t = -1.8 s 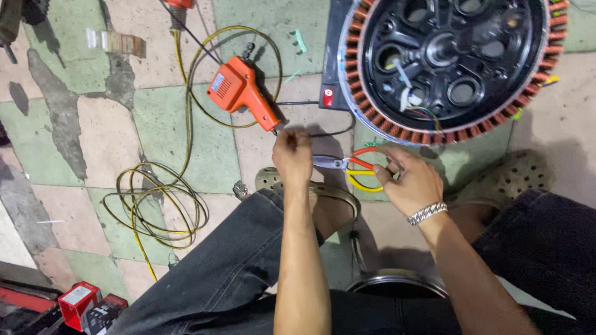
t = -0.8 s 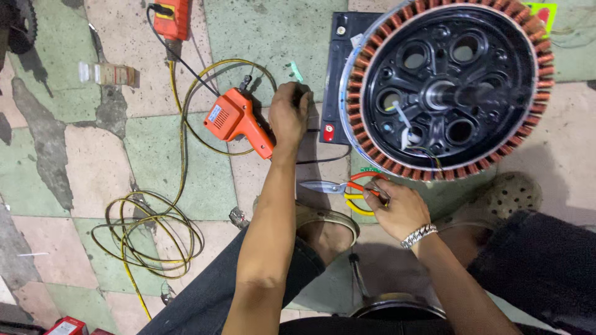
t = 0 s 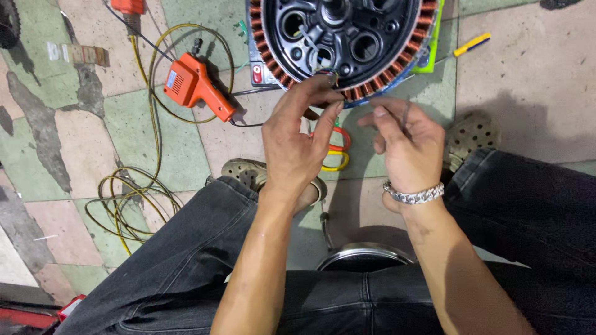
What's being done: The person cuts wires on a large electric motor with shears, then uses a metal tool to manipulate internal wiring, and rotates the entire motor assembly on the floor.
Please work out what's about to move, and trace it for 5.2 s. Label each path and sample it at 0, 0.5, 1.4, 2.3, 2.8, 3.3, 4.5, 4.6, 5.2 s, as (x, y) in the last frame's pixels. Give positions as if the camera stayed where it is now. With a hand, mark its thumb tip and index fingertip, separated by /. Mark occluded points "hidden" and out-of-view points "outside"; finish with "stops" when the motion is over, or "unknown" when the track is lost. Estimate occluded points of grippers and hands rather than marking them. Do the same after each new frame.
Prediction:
hub motor stator with copper windings and axle: (339, 17) (339, 17) (336, 9) outside outside outside outside outside outside
thin metal rod with bent end: (406, 115) (400, 117) (387, 137) (385, 147) (387, 140) (383, 134) (383, 137) (384, 137) (379, 139)
left hand: (338, 104)/(330, 79) (348, 101)/(338, 76) (336, 108)/(327, 69) (326, 107)/(322, 20) (321, 99)/(320, 2) (329, 30)/(321, 14) (328, 17)/(334, 3) (316, 35)/(317, 20) (312, 42)/(310, 22)
right hand: (380, 110)/(373, 103) (373, 109)/(366, 105) (386, 103)/(382, 95) (385, 7)/(359, 55) outside/(358, 54) outside/(360, 49) outside/(362, 42) outside/(361, 44) outside/(359, 39)

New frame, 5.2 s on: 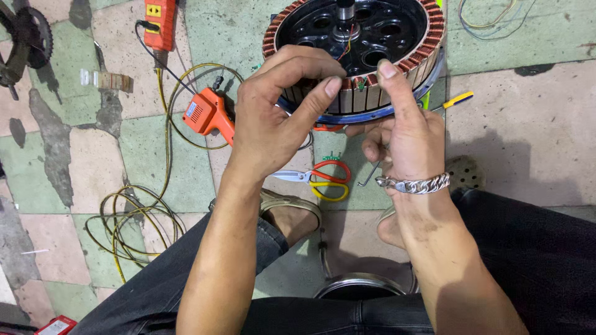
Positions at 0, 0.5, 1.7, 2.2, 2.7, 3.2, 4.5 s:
hub motor stator with copper windings and axle: (352, 50) (349, 51) (353, 53) (357, 54) (356, 55) (351, 57) (356, 316)
thin metal rod with bent end: (377, 164) (374, 165) (373, 167) (378, 165) (377, 163) (374, 171) outside
left hand: (336, 86)/(336, 73) (355, 79)/(342, 81) (356, 89)/(341, 89) (285, 144)/(288, 146) (305, 150)/(305, 158) (279, 119)/(298, 112) outside/(268, 333)
right hand: (389, 66)/(367, 90) (385, 67)/(363, 92) (384, 73)/(364, 104) (388, 75)/(369, 103) (390, 77)/(371, 101) (384, 85)/(366, 110) (503, 328)/(423, 306)

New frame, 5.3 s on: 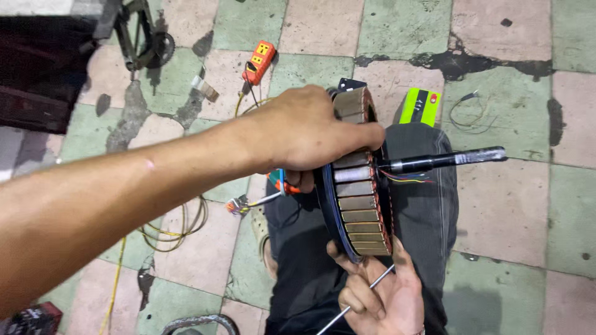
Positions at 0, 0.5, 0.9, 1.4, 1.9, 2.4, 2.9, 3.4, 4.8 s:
hub motor stator with copper windings and axle: (356, 173) (351, 184) (346, 181) (350, 179) (346, 179) (350, 181) (352, 181) (352, 180) (349, 186)
thin metal rod with bent end: (358, 300) (345, 297) (405, 247) (423, 231) (425, 225) (446, 212) (447, 218) (444, 241) (434, 234)
left hand: (380, 134)/(331, 165) (369, 147)/(324, 141) (374, 176)/(362, 168) (380, 178)/(366, 174) (374, 177)/(364, 172) (377, 187)/(365, 180) (378, 190)/(366, 182) (377, 188)/(368, 181) (374, 175)/(359, 172)
right hand: (396, 239)/(347, 227) (381, 243)/(331, 252) (403, 248)/(382, 243) (385, 227)/(382, 213) (384, 221)/(384, 208) (393, 237)/(398, 220) (392, 244)/(400, 221) (408, 250)/(381, 221) (391, 220)/(374, 205)

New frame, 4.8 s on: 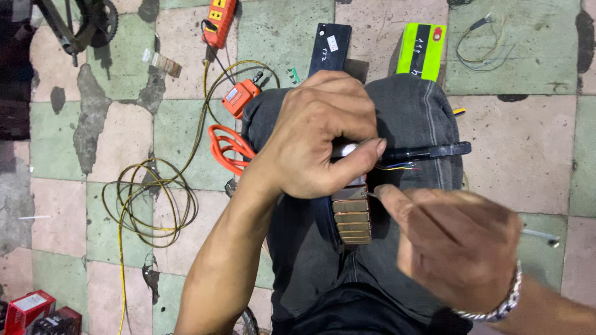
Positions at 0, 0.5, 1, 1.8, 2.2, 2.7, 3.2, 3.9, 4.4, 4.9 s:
thin metal rod with bent end: (463, 216) (462, 169) (454, 148) (436, 128) (444, 126) (467, 184) (450, 201) (482, 138) (452, 205) (444, 218)
left hand: (379, 153)/(360, 151) (375, 156)/(363, 153) (373, 160)/(357, 154) (363, 168)/(357, 158) (359, 167)/(356, 160) (365, 164)/(358, 154) (368, 164)/(357, 156) (360, 165)/(351, 158) (366, 160)/(357, 166) (367, 162)/(357, 163)
right hand: (406, 202)/(384, 188) (413, 202)/(374, 188) (412, 198)/(373, 190) (409, 199)/(375, 190) (411, 208)/(373, 192) (396, 219)/(380, 198) (399, 211)/(379, 194) (429, 213)/(399, 188) (404, 218)/(379, 197) (381, 214)/(378, 197)

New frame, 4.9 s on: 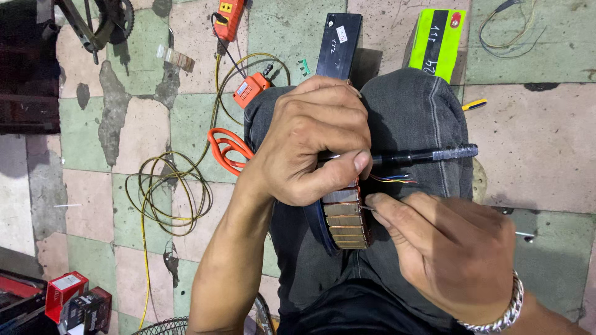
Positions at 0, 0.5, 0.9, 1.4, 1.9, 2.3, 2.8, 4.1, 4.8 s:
thin metal rod with bent end: (447, 222) (441, 240) (469, 189) (463, 145) (456, 141) (454, 221) (420, 260) (479, 204) (471, 226)
right hand: (381, 217)/(376, 201) (379, 213)/(375, 200) (403, 220)/(369, 199) (416, 223)/(374, 199) (399, 216)/(384, 199) (387, 225)/(365, 201) (364, 216)/(369, 210) (409, 228)/(375, 201) (403, 217)/(383, 206)

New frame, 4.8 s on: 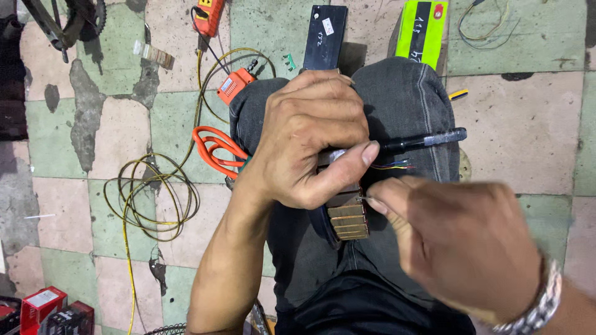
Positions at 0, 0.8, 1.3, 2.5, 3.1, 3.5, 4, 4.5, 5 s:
hub motor stator with copper windings and axle: (342, 167) (340, 171) (338, 169) (347, 179) (332, 130) (328, 174) stops
thin metal rod with bent end: (466, 212) (422, 242) (424, 240) (419, 277) (429, 248) (439, 222) (455, 178) (452, 187) (449, 211)
left hand: (371, 155)/(357, 149) (376, 144)/(354, 147) (374, 145)/(351, 145) (356, 110)/(341, 76) (328, 109)/(332, 70) (327, 138)/(342, 99) (345, 146)/(345, 144) (349, 155)/(346, 152) (350, 154)/(336, 152)
right hand: (401, 207)/(381, 197) (376, 202)/(374, 188) (369, 200)/(373, 184) (402, 230)/(385, 254) (379, 218)/(360, 252) (399, 237)/(388, 239) (386, 203)/(387, 181) (380, 203)/(385, 185) (407, 215)/(382, 182)

